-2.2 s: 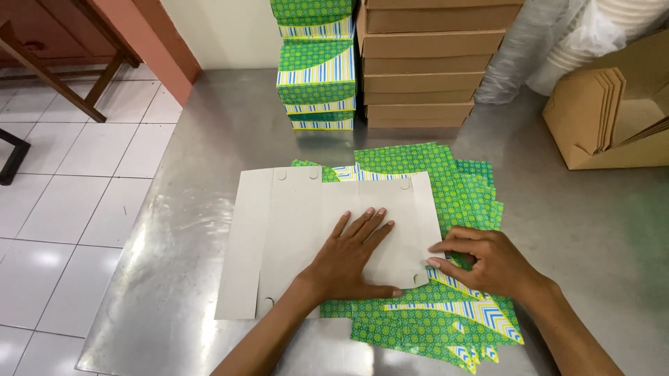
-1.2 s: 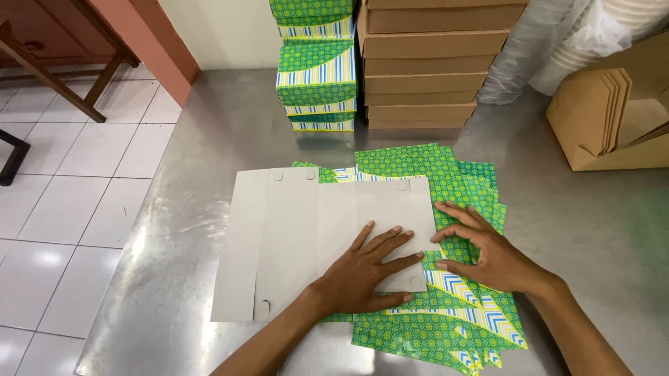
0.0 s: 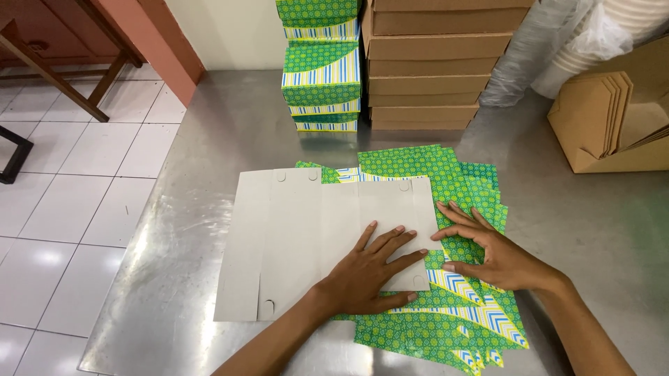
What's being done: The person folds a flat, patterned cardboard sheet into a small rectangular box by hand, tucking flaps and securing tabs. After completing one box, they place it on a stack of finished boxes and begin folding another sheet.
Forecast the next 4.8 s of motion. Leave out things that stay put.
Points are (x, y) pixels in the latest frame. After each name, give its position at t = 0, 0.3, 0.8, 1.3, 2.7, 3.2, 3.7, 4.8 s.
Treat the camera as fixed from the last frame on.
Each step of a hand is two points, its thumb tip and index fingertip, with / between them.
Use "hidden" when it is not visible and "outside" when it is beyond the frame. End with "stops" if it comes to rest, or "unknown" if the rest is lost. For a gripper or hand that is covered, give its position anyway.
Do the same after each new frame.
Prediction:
flat cardboard box blank, grey with green patterned reverse: (326, 240) (327, 240) (327, 241) (327, 241) (322, 244) (313, 252) stops
left hand: (415, 298)/(428, 254) (416, 299)/(427, 253) (416, 298)/(426, 254) (417, 299)/(428, 254) (413, 292)/(424, 261) (413, 283)/(412, 274) (411, 281)/(404, 225) (414, 279)/(414, 226)
right hand: (443, 266)/(429, 243) (433, 268)/(430, 246) (421, 265)/(432, 244) (437, 265)/(430, 246) (432, 257)/(426, 246) (405, 224)/(414, 185) (406, 214)/(416, 175) (414, 209)/(413, 215)

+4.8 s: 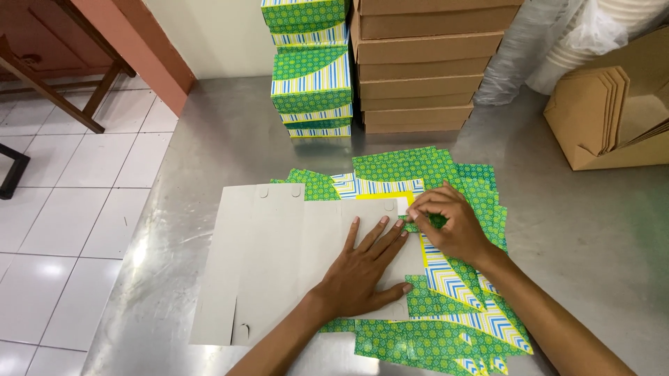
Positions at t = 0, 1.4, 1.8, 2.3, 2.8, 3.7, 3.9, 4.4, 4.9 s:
right hand: (409, 215)/(409, 221) (398, 217)/(410, 195) (412, 220)/(406, 196) (410, 219)/(406, 199) (400, 218)/(411, 196) (415, 223)/(404, 205) (409, 223)/(405, 206) (398, 218)/(413, 200) (415, 222)/(404, 203)

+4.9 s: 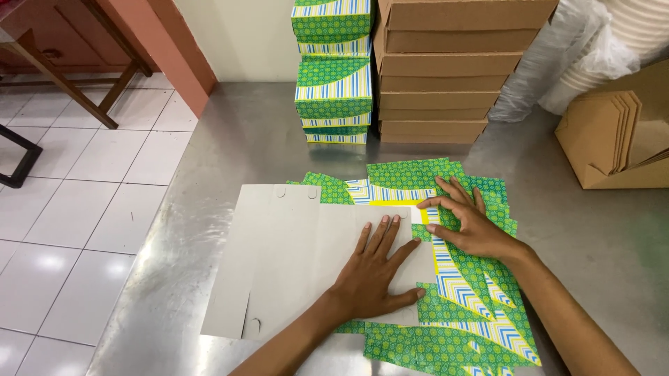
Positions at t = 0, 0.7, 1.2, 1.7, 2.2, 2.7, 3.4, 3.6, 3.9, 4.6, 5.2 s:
left hand: (423, 292)/(419, 240) (419, 283)/(413, 232) (419, 272)/(420, 232) (417, 252)/(409, 220) (407, 240)/(400, 216) (412, 247)/(398, 210) (412, 268)/(405, 232) (408, 286)/(407, 232) (407, 287)/(405, 230) (402, 279)/(404, 229) (402, 279)/(402, 227)
right hand: (427, 230)/(417, 211) (430, 320)/(424, 285) (420, 323)/(404, 313) (398, 317)/(403, 310) (406, 323)/(396, 281) (401, 320)/(394, 293) (400, 296)/(410, 251) (400, 294)/(410, 247) (406, 294)/(407, 244) (391, 295)/(400, 244) (410, 293)/(397, 241)

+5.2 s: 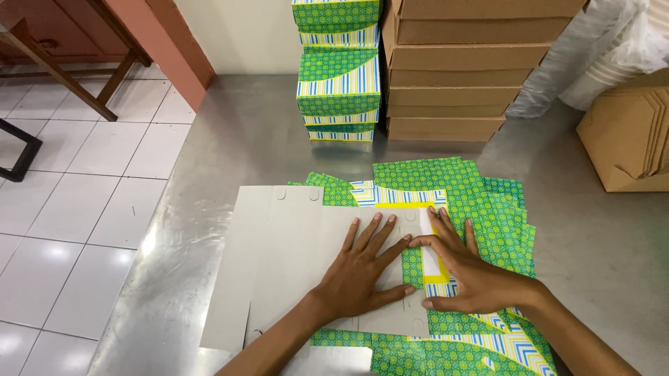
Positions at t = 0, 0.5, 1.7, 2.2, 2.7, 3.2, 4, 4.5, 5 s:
right hand: (420, 305)/(407, 248) (396, 308)/(409, 248) (399, 308)/(409, 251) (406, 308)/(406, 245) (435, 263)/(426, 233) (415, 230)/(412, 205) (403, 228)/(415, 203) (416, 227)/(409, 204) (409, 225)/(411, 203)

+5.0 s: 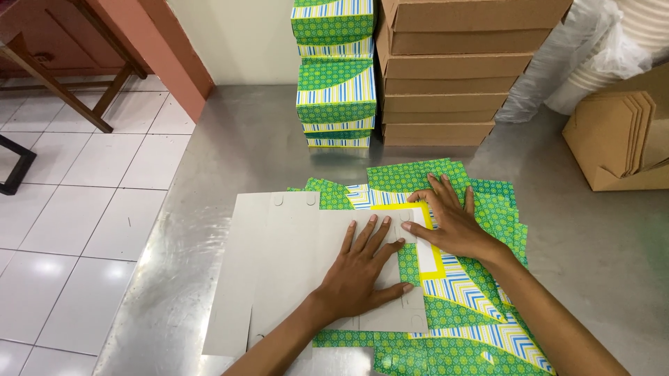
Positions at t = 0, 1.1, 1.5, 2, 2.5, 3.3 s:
flat cardboard box blank, grey with green patterned reverse: (316, 270) (316, 271) (316, 270) (316, 270) (317, 270) (321, 297)
left hand: (410, 288)/(404, 244) (410, 288)/(404, 242) (410, 288)/(405, 243) (410, 287)/(404, 243) (411, 288)/(399, 231) (438, 365)/(438, 365)
right hand: (406, 227)/(408, 205) (407, 225)/(409, 203) (411, 227)/(406, 204) (404, 225)/(407, 204) (406, 227)/(406, 203) (431, 252)/(431, 240)

